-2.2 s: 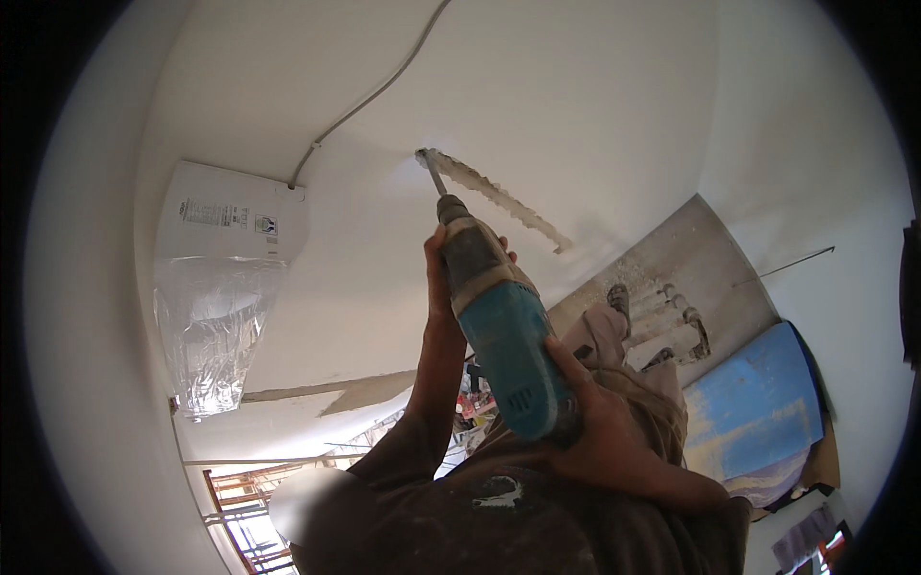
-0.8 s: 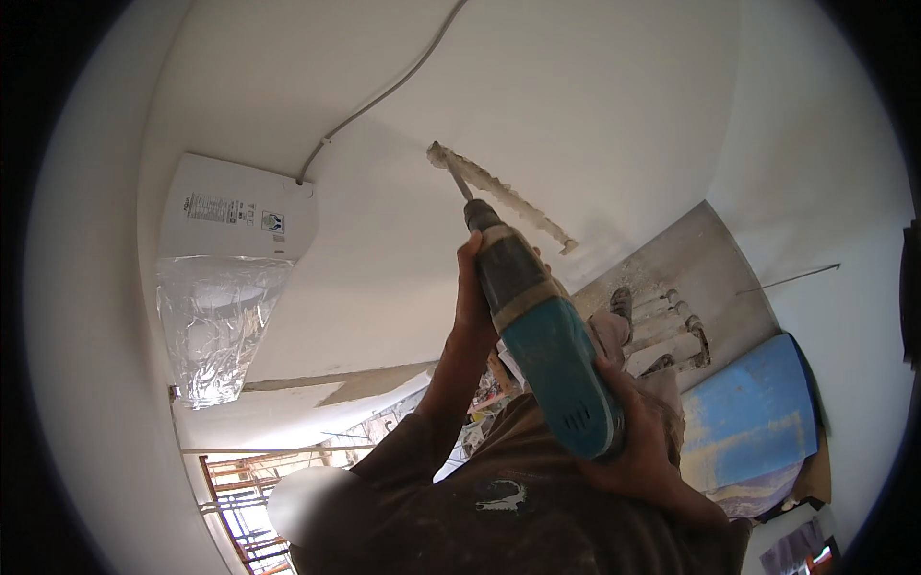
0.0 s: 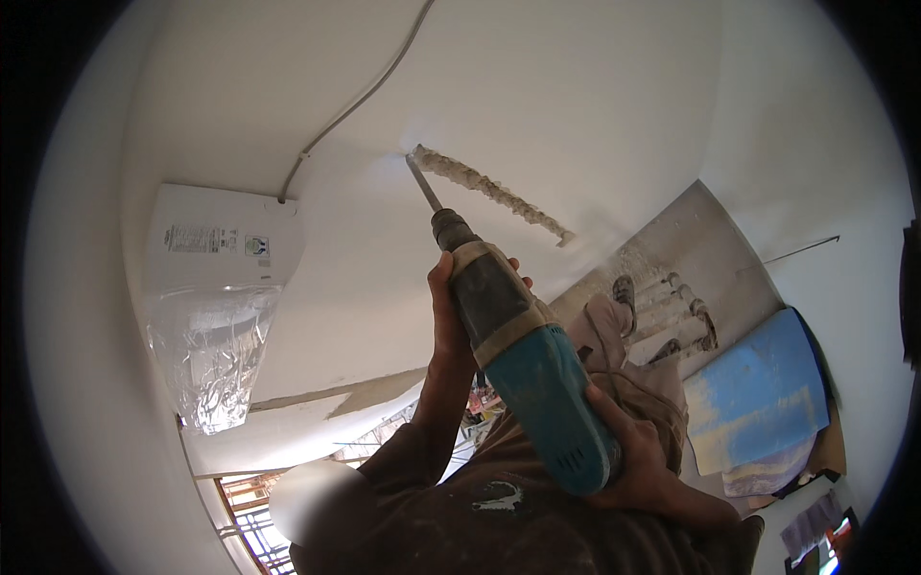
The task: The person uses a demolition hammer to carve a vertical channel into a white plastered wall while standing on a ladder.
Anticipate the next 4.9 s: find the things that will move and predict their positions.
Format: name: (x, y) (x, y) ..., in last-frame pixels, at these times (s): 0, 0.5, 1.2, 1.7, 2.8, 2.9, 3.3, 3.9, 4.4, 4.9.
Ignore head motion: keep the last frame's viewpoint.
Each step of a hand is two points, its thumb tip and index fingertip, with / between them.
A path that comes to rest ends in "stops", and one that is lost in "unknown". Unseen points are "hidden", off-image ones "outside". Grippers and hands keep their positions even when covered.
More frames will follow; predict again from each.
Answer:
teal and black demolition hammer: (520, 346) (521, 312) (556, 335) (557, 339) (504, 330) (498, 322) (520, 325) (543, 324) (523, 281) (558, 342)
left hand: (437, 254)/(498, 255) (445, 234)/(504, 238) (481, 246)/(535, 252) (482, 254)/(533, 259) (421, 236)/(485, 241) (417, 231)/(481, 236) (438, 232)/(500, 239) (448, 222)/(522, 232) (434, 192)/(494, 197) (478, 256)/(530, 263)
right hand: (570, 483)/(588, 386) (576, 456)/(593, 353) (596, 454)/(625, 373) (596, 452)/(628, 368) (561, 493)/(581, 379) (556, 485)/(571, 368) (578, 477)/(597, 365) (594, 481)/(627, 367) (600, 442)/(623, 308) (611, 467)/(634, 376)

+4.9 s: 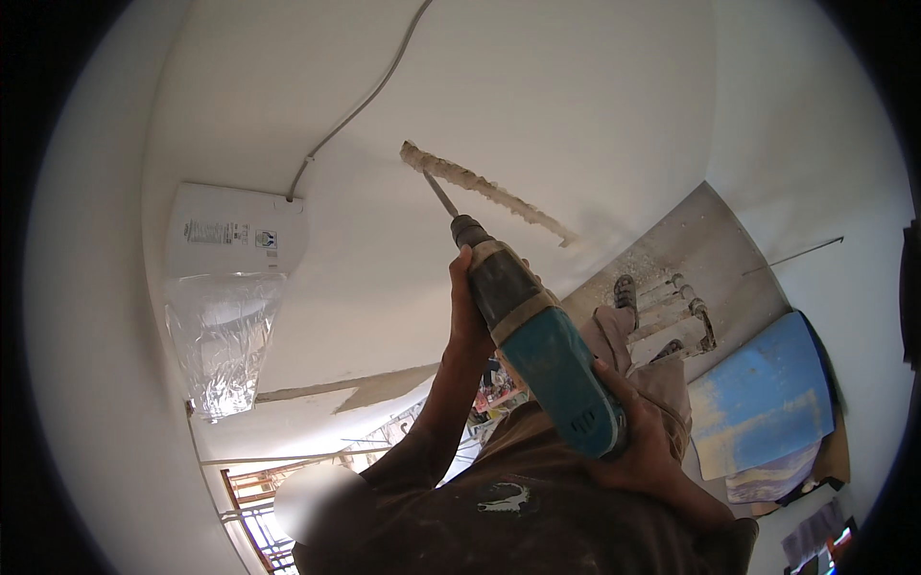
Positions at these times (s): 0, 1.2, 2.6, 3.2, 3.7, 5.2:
teal and black demolition hammer: (530, 325) (551, 284) (505, 339) (498, 344) (514, 326) (458, 344)
left hand: (459, 247)/(511, 254) (463, 219)/(508, 221) (439, 259)/(486, 254) (436, 266)/(480, 254) (449, 252)/(496, 254) (404, 270)/(453, 259)
right hand: (580, 449)/(600, 358) (605, 403)/(623, 311) (549, 457)/(560, 376) (541, 465)/(548, 384) (555, 441)/(578, 355) (492, 462)/(492, 383)

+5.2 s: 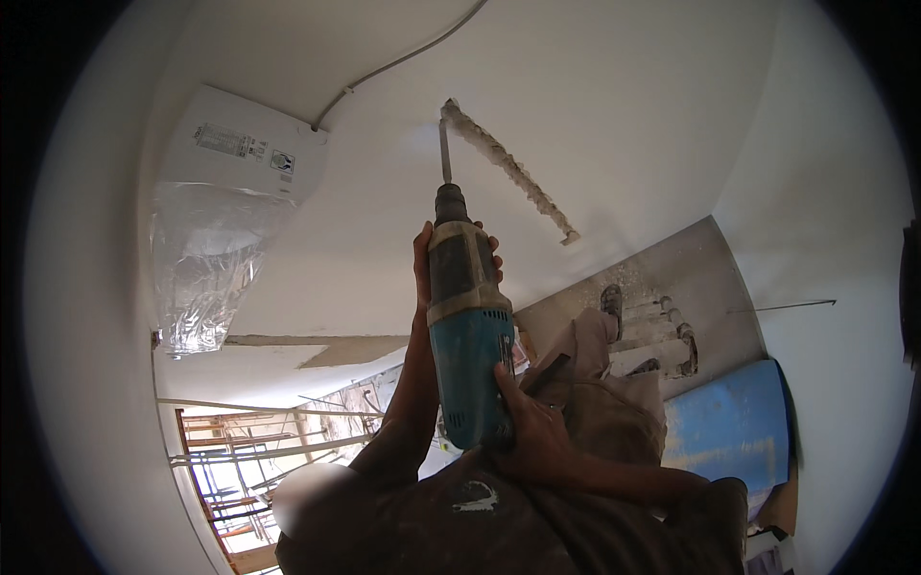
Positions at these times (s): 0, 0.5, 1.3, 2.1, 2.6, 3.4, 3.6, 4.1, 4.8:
teal and black demolition hammer: (469, 315) (465, 301) (535, 316) (600, 345) (590, 374) (609, 292) (607, 255) (584, 222) (620, 259)
left hand: (423, 227)/(478, 226) (421, 220)/(477, 220) (490, 229)/(535, 246) (557, 295)/(590, 299) (552, 339)/(581, 338) (540, 247)/(574, 236) (541, 205)/(573, 199) (520, 176)/(554, 171) (557, 204)/(582, 209)
right hand: (482, 446)/(500, 362) (479, 431)/(492, 348) (552, 433)/(586, 352) (619, 413)/(639, 345) (621, 427)/(615, 365) (645, 397)/(667, 326) (635, 363)/(668, 308) (615, 323)/(640, 271) (644, 357)/(672, 317)

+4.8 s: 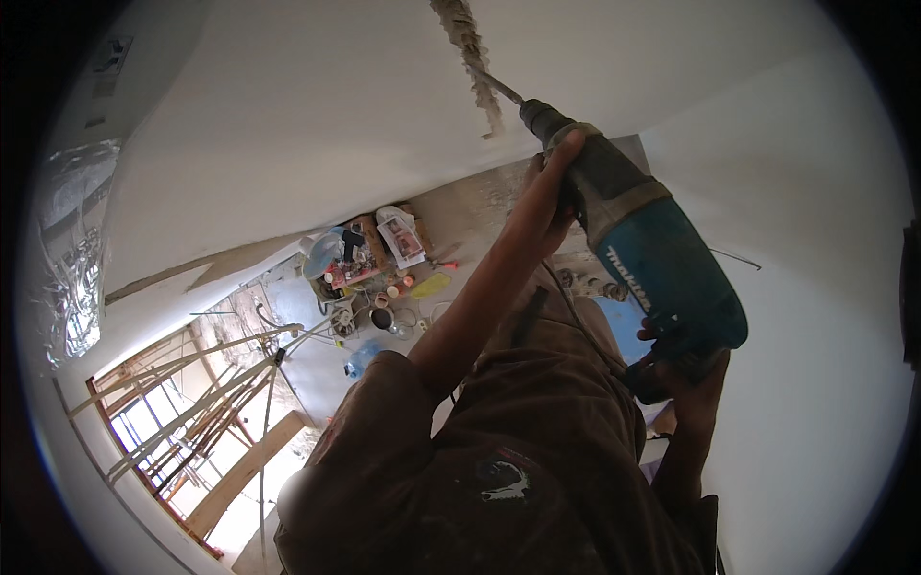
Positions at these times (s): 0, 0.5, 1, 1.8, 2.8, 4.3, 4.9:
teal and black demolition hammer: (640, 233) (681, 192) (674, 157) (595, 195) (615, 322) (587, 339) (534, 324)
left hand: (568, 135)/(586, 143) (617, 98)/(624, 119) (584, 75)/(603, 94) (527, 92)/(562, 108) (545, 183)/(603, 193) (518, 178)/(581, 178) (433, 145)/(526, 166)
right hand: (655, 357)/(679, 310) (719, 314)/(721, 263) (722, 293)/(729, 239) (619, 314)/(663, 247) (602, 435)/(670, 390) (579, 449)/(646, 403) (529, 469)/(597, 406)

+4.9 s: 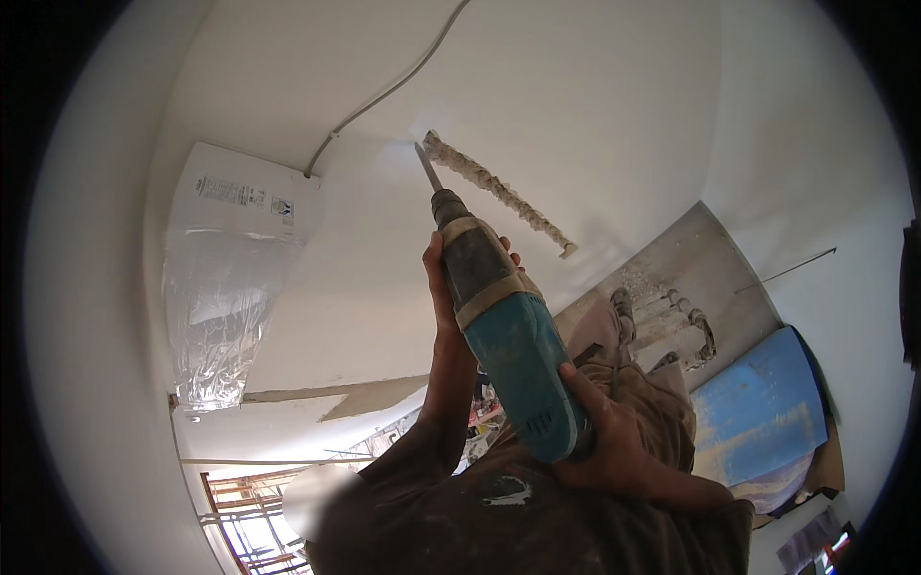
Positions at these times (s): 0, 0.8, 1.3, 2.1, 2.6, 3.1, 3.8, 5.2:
teal and black demolition hammer: (504, 313) (525, 314) (539, 280) (568, 279) (518, 290) (488, 282) (514, 292) (547, 292)
left hand: (430, 237)/(488, 234) (446, 231)/(507, 234) (454, 200)/(508, 201) (466, 192)/(520, 198) (433, 211)/(497, 215) (411, 203)/(476, 201) (423, 207)/(489, 211) (458, 211)/(520, 217)
right hand: (549, 457)/(565, 362) (571, 456)/(596, 360) (592, 426)/(622, 322) (629, 420)/(649, 313) (575, 441)/(596, 329) (542, 441)/(547, 316) (573, 446)/(594, 330) (595, 437)/(624, 345)

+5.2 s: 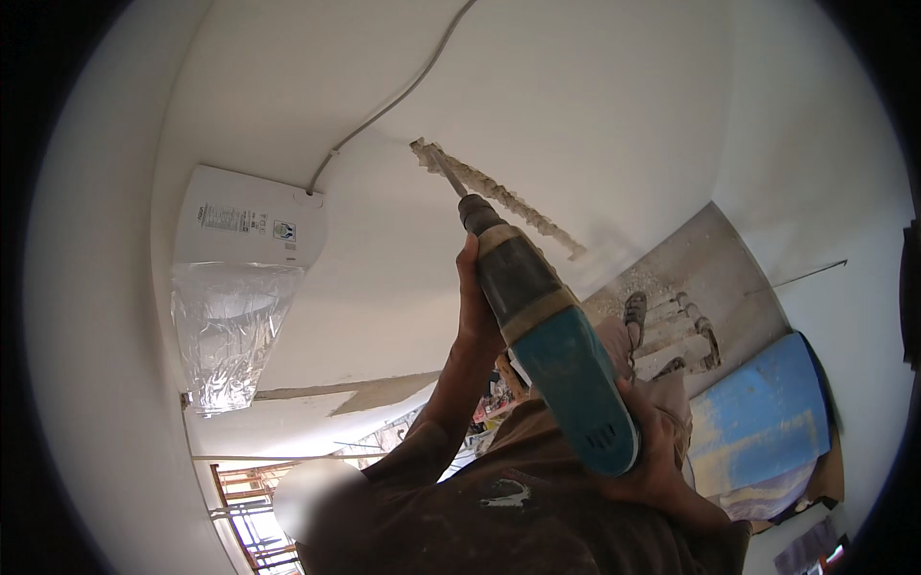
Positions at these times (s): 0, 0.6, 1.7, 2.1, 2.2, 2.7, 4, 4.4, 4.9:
teal and black demolition hammer: (545, 325) (546, 327) (515, 319) (537, 311) (550, 330) (520, 343) (512, 355) (499, 338) (529, 315)
left hand: (460, 238)/(522, 242) (454, 236)/(524, 240) (430, 236)/(496, 237) (449, 231)/(511, 234) (457, 247)/(518, 247) (433, 259)/(496, 251) (426, 261)/(491, 255) (417, 242)/(483, 240) (436, 219)/(491, 217)
right hand: (585, 463)/(617, 382) (587, 472)/(623, 383) (570, 468)/(587, 370) (589, 439)/(612, 353) (595, 454)/(621, 370) (573, 473)/(592, 393) (552, 493)/(577, 410) (556, 485)/(570, 391) (590, 453)/(616, 342)

